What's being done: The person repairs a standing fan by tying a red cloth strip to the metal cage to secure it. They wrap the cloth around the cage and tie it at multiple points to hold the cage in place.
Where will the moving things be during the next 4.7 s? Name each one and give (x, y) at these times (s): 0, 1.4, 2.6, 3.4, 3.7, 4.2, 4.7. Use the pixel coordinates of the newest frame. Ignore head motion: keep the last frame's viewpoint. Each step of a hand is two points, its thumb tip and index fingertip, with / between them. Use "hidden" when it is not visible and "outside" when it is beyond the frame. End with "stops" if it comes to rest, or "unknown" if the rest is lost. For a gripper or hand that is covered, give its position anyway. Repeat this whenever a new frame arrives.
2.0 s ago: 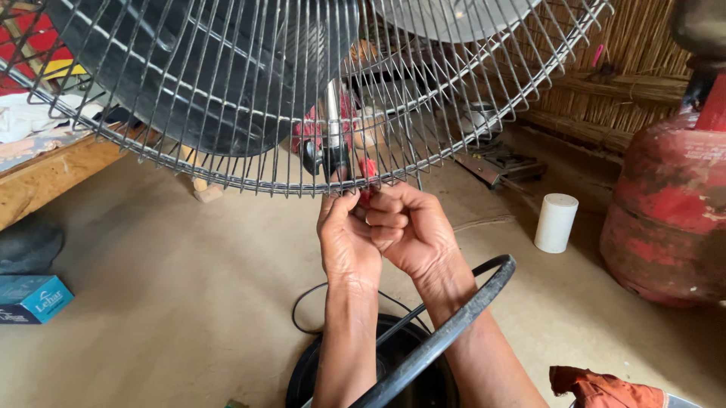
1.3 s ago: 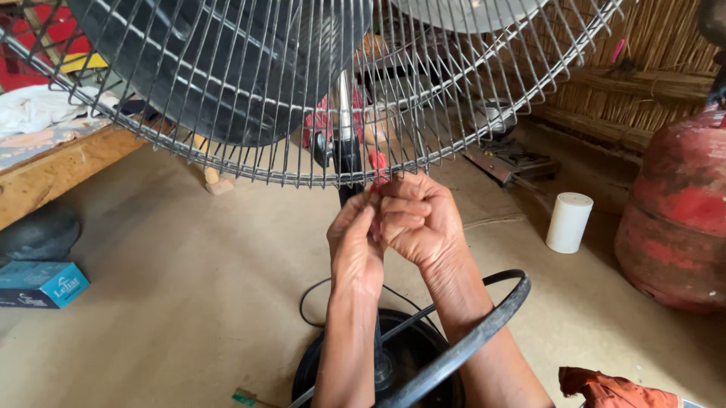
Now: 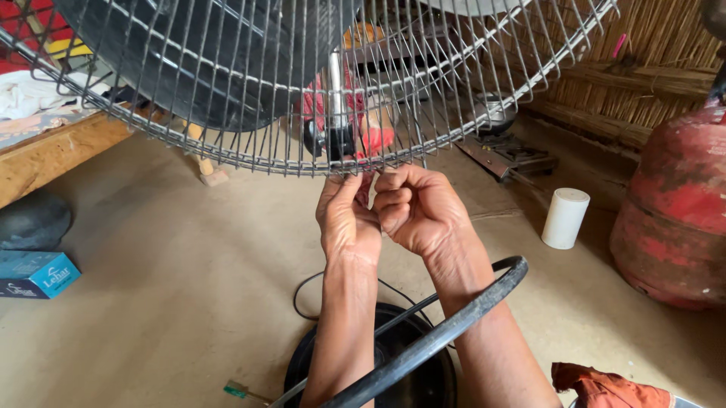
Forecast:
red cloth strip: (374, 145) (377, 157) (380, 160) (387, 171) (383, 165) (382, 176) (390, 174)
left hand: (355, 167)/(349, 156) (354, 171)/(374, 164) (367, 174)/(383, 150) (372, 179)/(377, 174) (374, 176)/(378, 169) (365, 180)/(365, 171) (372, 174)/(382, 179)
right hand: (395, 172)/(401, 179) (400, 174)/(398, 169) (392, 172)/(399, 165) (399, 188)/(391, 178) (402, 173)/(392, 183) (403, 195)/(386, 208) (396, 199)/(383, 211)

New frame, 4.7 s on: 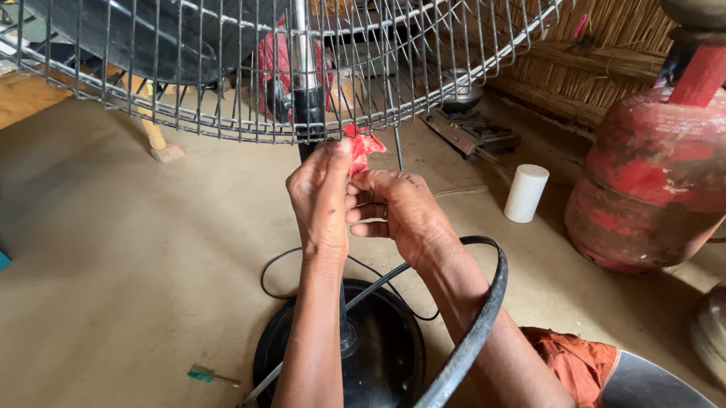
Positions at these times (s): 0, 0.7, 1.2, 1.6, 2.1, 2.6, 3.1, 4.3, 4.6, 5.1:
red cloth strip: (361, 150) (351, 172) (342, 158) (352, 148) (350, 148) (350, 147) (351, 148) (349, 132) stops
left hand: (341, 149)/(352, 155) (340, 151)/(350, 164) (330, 155)/(341, 149) (343, 164)/(347, 152) (331, 152)/(350, 169) (347, 151)/(359, 159) (347, 162)/(356, 152) (345, 158)/(353, 144) (345, 165)/(347, 141) (347, 149)/(352, 137)
right hand: (367, 176)/(354, 189) (367, 146)/(351, 145) (383, 135)/(373, 137) (373, 149)/(361, 142) (374, 153)/(365, 173) (367, 164)/(363, 182) (368, 174)/(361, 171) (348, 142)/(355, 149) (352, 142)/(352, 147) (363, 134)/(360, 147)

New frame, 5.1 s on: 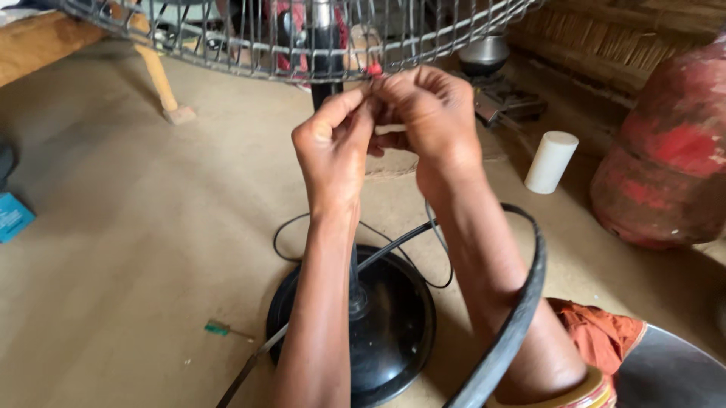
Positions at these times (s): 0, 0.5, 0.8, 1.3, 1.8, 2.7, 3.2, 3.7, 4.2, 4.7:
red cloth strip: (373, 73) (368, 75) (369, 78) (370, 85) (373, 83) (378, 85) (373, 76) (372, 81) (365, 82) (361, 84)
left hand: (369, 99)/(375, 85) (364, 86)/(359, 88) (363, 86)/(360, 88) (370, 94)/(361, 108) (371, 95)/(366, 112) (378, 93)/(383, 123) (358, 87)/(377, 100) (351, 91)/(368, 104) (339, 84)/(345, 87) (338, 88)/(351, 95)
right hand: (388, 81)/(384, 95) (386, 78)/(383, 85) (383, 84)/(384, 91) (396, 84)/(379, 89) (399, 95)/(386, 97) (397, 85)/(387, 99) (390, 78)/(381, 87) (387, 83)/(377, 87) (384, 90)/(370, 86) (381, 85)/(370, 87)

